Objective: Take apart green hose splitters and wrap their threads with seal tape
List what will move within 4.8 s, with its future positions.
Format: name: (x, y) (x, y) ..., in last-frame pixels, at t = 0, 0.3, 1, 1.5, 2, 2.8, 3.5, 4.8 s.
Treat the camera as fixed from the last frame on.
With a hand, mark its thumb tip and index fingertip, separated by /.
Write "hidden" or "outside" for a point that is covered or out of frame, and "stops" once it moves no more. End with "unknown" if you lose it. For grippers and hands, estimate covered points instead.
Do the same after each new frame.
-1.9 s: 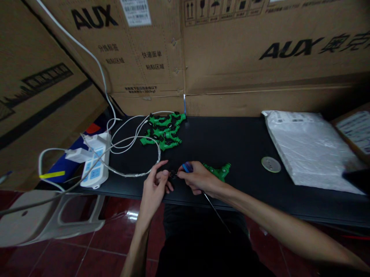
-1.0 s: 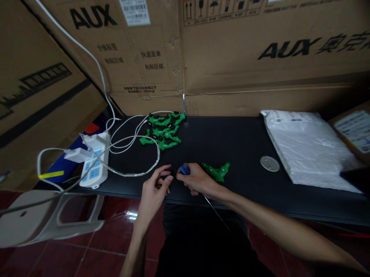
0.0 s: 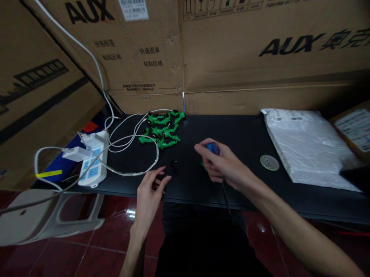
blue-handled screwdriver: (221, 178) (269, 176) (261, 188) (336, 161) (350, 173) (295, 175) stops
green Y-shaped hose splitter: (217, 171) (217, 171) (217, 171) (217, 171) (217, 171) (217, 171) (221, 170) (225, 164)
left hand: (169, 176)/(166, 169) (164, 176)/(162, 169) (185, 167)/(184, 155) (186, 166)/(182, 155) (186, 167)/(182, 155) (187, 166)/(187, 154) (221, 182)/(226, 167) (227, 157)/(223, 154)
right hand: (194, 146)/(198, 150) (252, 128)/(248, 139) (256, 145)/(246, 158) outside/(362, 127) (359, 199)/outside (290, 202)/(295, 185) (299, 198)/(297, 187) (220, 161)/(218, 162)

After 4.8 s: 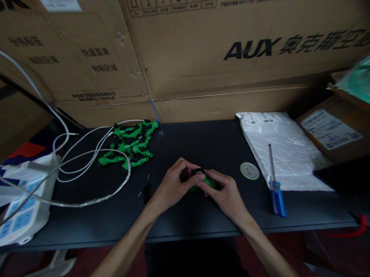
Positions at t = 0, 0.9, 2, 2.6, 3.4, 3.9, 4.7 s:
green Y-shaped hose splitter: (202, 183) (200, 184) (194, 183) stops
round metal lid with pin: (249, 171) (249, 171) (249, 171) (249, 171) (249, 164) (202, 143) (203, 146)
black threaded hose adapter: (198, 172) (198, 173) (188, 163) (198, 163) (192, 153) (182, 146) (187, 147)
thin white washer: hidden hidden (188, 163) (190, 159) (192, 153) (182, 146) (187, 147)
left hand: (203, 176)/(200, 171) (186, 159)/(189, 159) (194, 167)/(192, 157) (197, 166)/(194, 158) (197, 162)/(194, 144) (189, 155)/(185, 141) (191, 155)/(189, 140)
right hand: (195, 182)/(195, 181) (194, 180)/(195, 179) (191, 193)/(191, 180) (197, 169)/(194, 160) (236, 161)/(244, 162) (194, 144)/(197, 147) (194, 149)/(198, 154)

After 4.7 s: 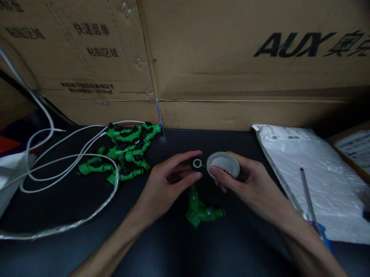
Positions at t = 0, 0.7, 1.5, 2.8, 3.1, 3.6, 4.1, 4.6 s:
black threaded hose adapter: (197, 163) (201, 167) (202, 167) (197, 166) (198, 166) (202, 167) (202, 167) (201, 171)
thin white washer: (197, 163) (201, 167) (202, 168) (197, 166) (197, 166) (202, 168) stops
left hand: (203, 176)/(201, 154) (206, 177)/(202, 162) (207, 177)/(201, 162) (201, 171)/(197, 157) (199, 169)/(197, 157) (201, 169)/(198, 160) (201, 174)/(204, 170) (202, 178)/(204, 175)
right hand: (208, 169)/(213, 176) (212, 168)/(215, 173) (215, 173)/(219, 180) (206, 171)/(211, 174) (208, 169)/(212, 172) (211, 164)/(201, 157) (212, 166)/(203, 160) (210, 173)/(201, 165)

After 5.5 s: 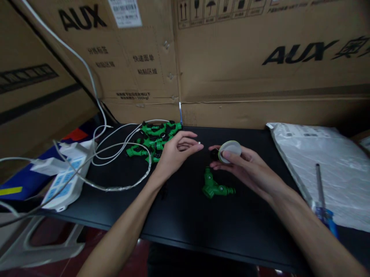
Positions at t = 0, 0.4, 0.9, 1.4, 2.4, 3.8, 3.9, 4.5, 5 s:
green Y-shaped hose splitter: (213, 187) (213, 187) (213, 187) (213, 187) (213, 187) (207, 159) (208, 160) (208, 167) (206, 169)
round metal lid with pin: (230, 152) (217, 180) (256, 169) (281, 207) (294, 210) (241, 160) (241, 160) (237, 160) (237, 160)
black threaded hose adapter: (214, 155) (224, 162) (237, 172) (257, 204) (251, 196) hidden hidden hidden hidden
thin white washer: (199, 144) (184, 176) (231, 227) (239, 209) (243, 204) stops
left hand: (203, 147)/(197, 140) (186, 179)/(191, 174) (236, 240)/(242, 230) (243, 215)/(249, 207) (212, 204)/(205, 182) (212, 165)/(217, 151) (212, 166)/(217, 151) (219, 174)/(216, 156) (218, 173)/(216, 157)
right hand: (222, 152)/(215, 149) (209, 193)/(201, 191) (246, 175)/(237, 168) (267, 206)/(258, 196) (276, 206)/(270, 194) (224, 167)/(225, 166) (224, 166)/(225, 167) (221, 165)/(225, 168) (220, 165)/(224, 168)

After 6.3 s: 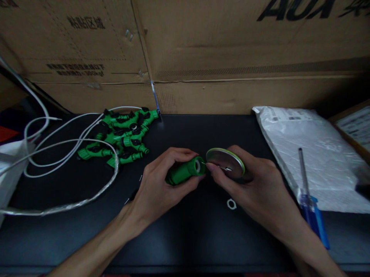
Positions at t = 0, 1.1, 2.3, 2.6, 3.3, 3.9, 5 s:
green Y-shaped hose splitter: (186, 171) (185, 173) (189, 167) (194, 161) (196, 150) (196, 151) (224, 137)
round metal lid with pin: (225, 162) (227, 160) (235, 147) (228, 148) (230, 146) (230, 146) (262, 132)
wide white washer: (198, 165) (197, 169) (198, 166) (191, 160) (188, 155) (185, 151) (221, 191)
left hand: (200, 175)/(194, 162) (202, 180)/(198, 164) (205, 183)/(203, 155) (199, 174)/(194, 149) (192, 158)/(193, 154) (191, 160)/(189, 156) (221, 175)/(224, 159)
right hand: (209, 166)/(220, 175) (208, 169)/(215, 175) (219, 154)/(217, 153) (217, 151)/(210, 154) (214, 151)/(207, 147) (214, 151)/(208, 149) (251, 136)/(239, 132)

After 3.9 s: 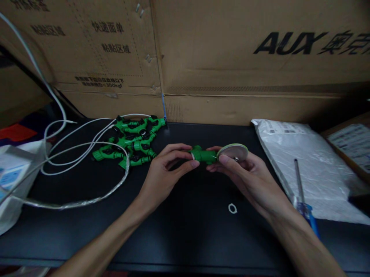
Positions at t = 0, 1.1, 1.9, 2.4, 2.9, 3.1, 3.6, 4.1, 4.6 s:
green Y-shaped hose splitter: (203, 156) (227, 145) (197, 172) (196, 177) (195, 181) (196, 182) (197, 182) (198, 184) (198, 185)
round metal lid with pin: (232, 153) (259, 143) (231, 147) (229, 158) (228, 161) (229, 162) (230, 163) (230, 165) (226, 166)
wide white washer: (193, 156) (223, 195) stops
left hand: (198, 164)/(196, 161) (224, 178)/(227, 164) (209, 155)/(209, 154) (204, 154)/(205, 156) (205, 157)/(207, 156) (205, 158)/(208, 155) (202, 161)/(205, 159) (200, 162)/(204, 161) (201, 159)/(204, 158)
right hand: (219, 157)/(213, 155) (250, 145)/(240, 142) (219, 148)/(218, 155) (212, 162)/(214, 163) (210, 163)/(212, 169) (210, 165)/(215, 171) (208, 163)/(215, 174) (210, 165)/(215, 177) (207, 165)/(208, 171)

